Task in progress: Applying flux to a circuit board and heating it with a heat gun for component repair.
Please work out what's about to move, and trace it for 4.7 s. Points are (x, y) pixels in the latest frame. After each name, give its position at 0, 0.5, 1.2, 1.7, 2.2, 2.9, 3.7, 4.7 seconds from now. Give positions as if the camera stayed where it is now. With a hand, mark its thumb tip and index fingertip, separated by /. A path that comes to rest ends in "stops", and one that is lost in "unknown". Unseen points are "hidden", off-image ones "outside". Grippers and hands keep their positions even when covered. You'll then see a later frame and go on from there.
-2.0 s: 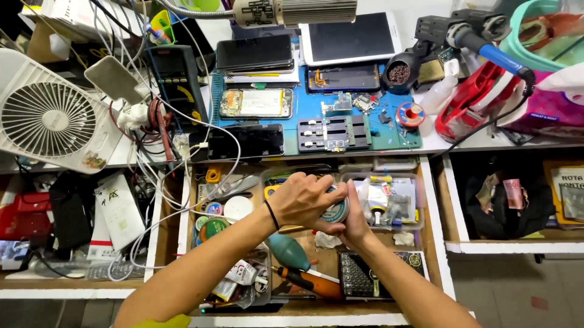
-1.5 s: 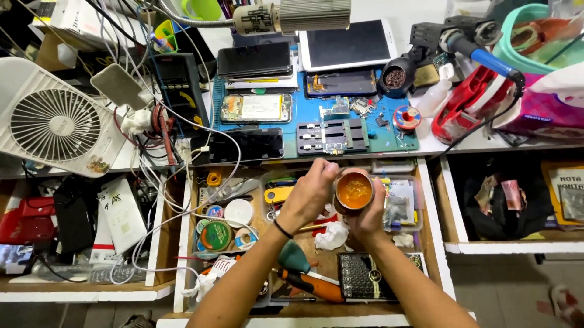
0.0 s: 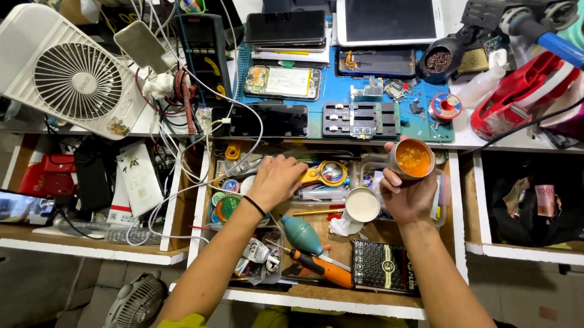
yellow magnifying glass: (321, 174) (311, 166) (326, 163) (316, 163) stops
black and grey small hand tool: hidden (345, 174) (345, 174) (345, 174) (323, 165) (319, 174) stops
teal rubber air blower: (302, 234) (302, 234) (302, 234) (302, 234) (302, 234) (302, 234) (312, 235) (345, 243)
left hand: (300, 182)/(302, 171) (292, 174)/(291, 168) (304, 168)/(306, 162) (333, 189)/(322, 179) (308, 173)/(306, 153) (325, 211)/(322, 212) (308, 244)/(321, 224) (276, 214)/(275, 218)

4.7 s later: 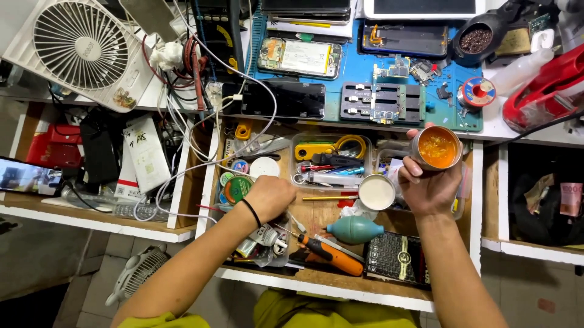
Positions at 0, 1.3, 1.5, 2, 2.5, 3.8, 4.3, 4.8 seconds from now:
round metal tin of orange flux: (436, 149) (439, 149) (440, 148) (468, 147) (515, 149) (527, 149) (524, 149) (512, 148)
round tin lid with white inside: (377, 192) (377, 192) (377, 192) (385, 191) (380, 167) (366, 160) stops
silver pack with yellow edges: hidden hidden hidden (413, 176) (413, 176) (432, 174) (409, 171) (409, 168)
left hand: (286, 196)/(284, 200) (264, 204)/(286, 206) (318, 237)/(318, 234) (375, 208)/(395, 169) (386, 187)/(390, 147) (423, 194)/(421, 191) (380, 198)/(392, 184) (360, 188)/(347, 201)
right hand: (462, 144)/(429, 125) (461, 146)/(429, 126) (468, 144)/(434, 124) (503, 147)/(467, 119) (549, 155)/(492, 128) (554, 155)/(534, 122) (551, 155)/(530, 124) (542, 151)/(515, 125)

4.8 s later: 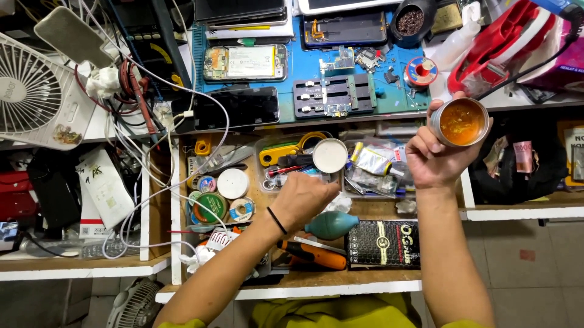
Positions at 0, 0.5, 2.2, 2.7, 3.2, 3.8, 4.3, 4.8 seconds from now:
round metal tin of orange flux: (461, 122) (454, 122) (434, 125) (439, 124) (435, 122) stops
curved metal tweezers: (321, 245) (321, 245) (321, 245) (321, 245) (321, 245) (321, 245) (324, 244) (293, 221)
left hand: (330, 184)/(320, 199) (348, 178)/(345, 183) (398, 309)/(398, 307) unknown
right hand: (488, 121)/(459, 99) (484, 123)/(446, 102) (441, 119)/(427, 100) (469, 125)/(431, 101) (451, 121)/(431, 94) (446, 120)/(426, 94) stops

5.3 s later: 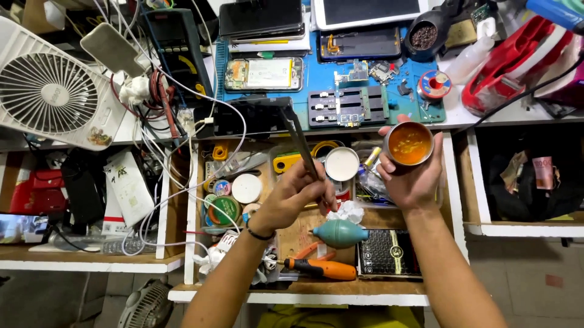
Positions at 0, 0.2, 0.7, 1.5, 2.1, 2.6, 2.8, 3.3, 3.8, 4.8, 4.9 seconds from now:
round metal tin of orange flux: (409, 145) (396, 146) (387, 149) (383, 152) (383, 153) (380, 154) (380, 154) (374, 153) (365, 158) (359, 164) (359, 164)
curved metal tweezers: (299, 143) (330, 125) (320, 115) (303, 124) (295, 135) (296, 136) (296, 135) (309, 130) (327, 163) (333, 171) (334, 170)
left hand: (321, 187)/(325, 179) (326, 156)/(332, 163) (301, 158)/(308, 138) (278, 131)/(289, 123) (294, 139)/(293, 129) (281, 135)/(283, 130) (285, 136)/(289, 135) (291, 132)/(293, 124) (343, 164)/(345, 157) (350, 171)/(354, 166) (349, 170)/(353, 165)
right hand: (441, 135)/(401, 117) (428, 137)/(391, 119) (413, 143)/(383, 125) (413, 141)/(378, 126) (411, 142)/(376, 128) (408, 142)/(371, 129) (407, 142)/(371, 130) (404, 142)/(365, 132) (397, 144)/(360, 134) (387, 151)/(357, 136) (387, 151)/(357, 136)

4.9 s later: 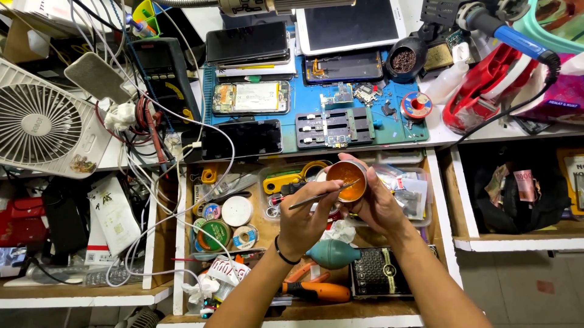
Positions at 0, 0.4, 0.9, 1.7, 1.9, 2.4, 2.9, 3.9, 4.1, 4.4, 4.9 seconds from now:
round metal tin of orange flux: (347, 181) (347, 182) (347, 180) (349, 187) (351, 187) (380, 164) stops
curved metal tweezers: (320, 196) (315, 190) (304, 185) (289, 169) (288, 166) (276, 148) (294, 156) stops
left hand: (336, 191)/(340, 186) (333, 186)/(336, 181) (323, 181)/(325, 176) (300, 165)/(302, 163) (297, 163)/(299, 161) (283, 145)/(287, 142) (301, 152)/(304, 151) (310, 154)/(311, 153) (310, 154)/(312, 153) (308, 154)/(310, 153) (305, 152)/(307, 154)
right hand: (373, 169)/(344, 154) (374, 168)/(344, 153) (375, 168)/(346, 154) (375, 167)/(336, 159) (376, 166)/(336, 160) (405, 154)/(371, 141) (406, 152)/(375, 138) stops

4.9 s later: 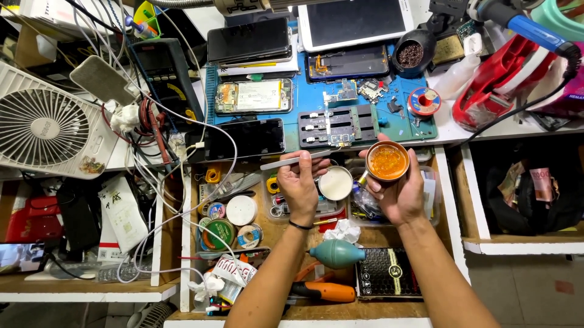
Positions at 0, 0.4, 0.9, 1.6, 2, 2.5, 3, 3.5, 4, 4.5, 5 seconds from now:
round metal tin of orange flux: (388, 161) (387, 162) (387, 161) (389, 162) (400, 155) (395, 157) (375, 179) (355, 200) (361, 221) (369, 243) (361, 235)
curved metal tweezers: (298, 159) (299, 160) (299, 158) (291, 159) (284, 160) (304, 180) (325, 168) (335, 187) (348, 201) (365, 226) (442, 189)
left hand: (306, 153)/(309, 154) (308, 153)/(310, 154) (306, 151)/(309, 153) (295, 153)/(301, 151) (290, 156)/(295, 152) (315, 171)/(316, 160) (354, 195)/(339, 158) (368, 225)/(347, 178) (372, 241)/(360, 195) (379, 267)/(377, 213) (371, 256)/(373, 209)
right hand: (411, 151)/(380, 136) (412, 151)/(380, 136) (412, 151)/(380, 137) (415, 150)/(381, 136) (432, 147)/(394, 136) (425, 149)/(390, 136) (399, 153)/(356, 149) (381, 159)/(329, 166) (378, 179)/(382, 160) (360, 202)/(358, 187) (417, 163)/(412, 155)

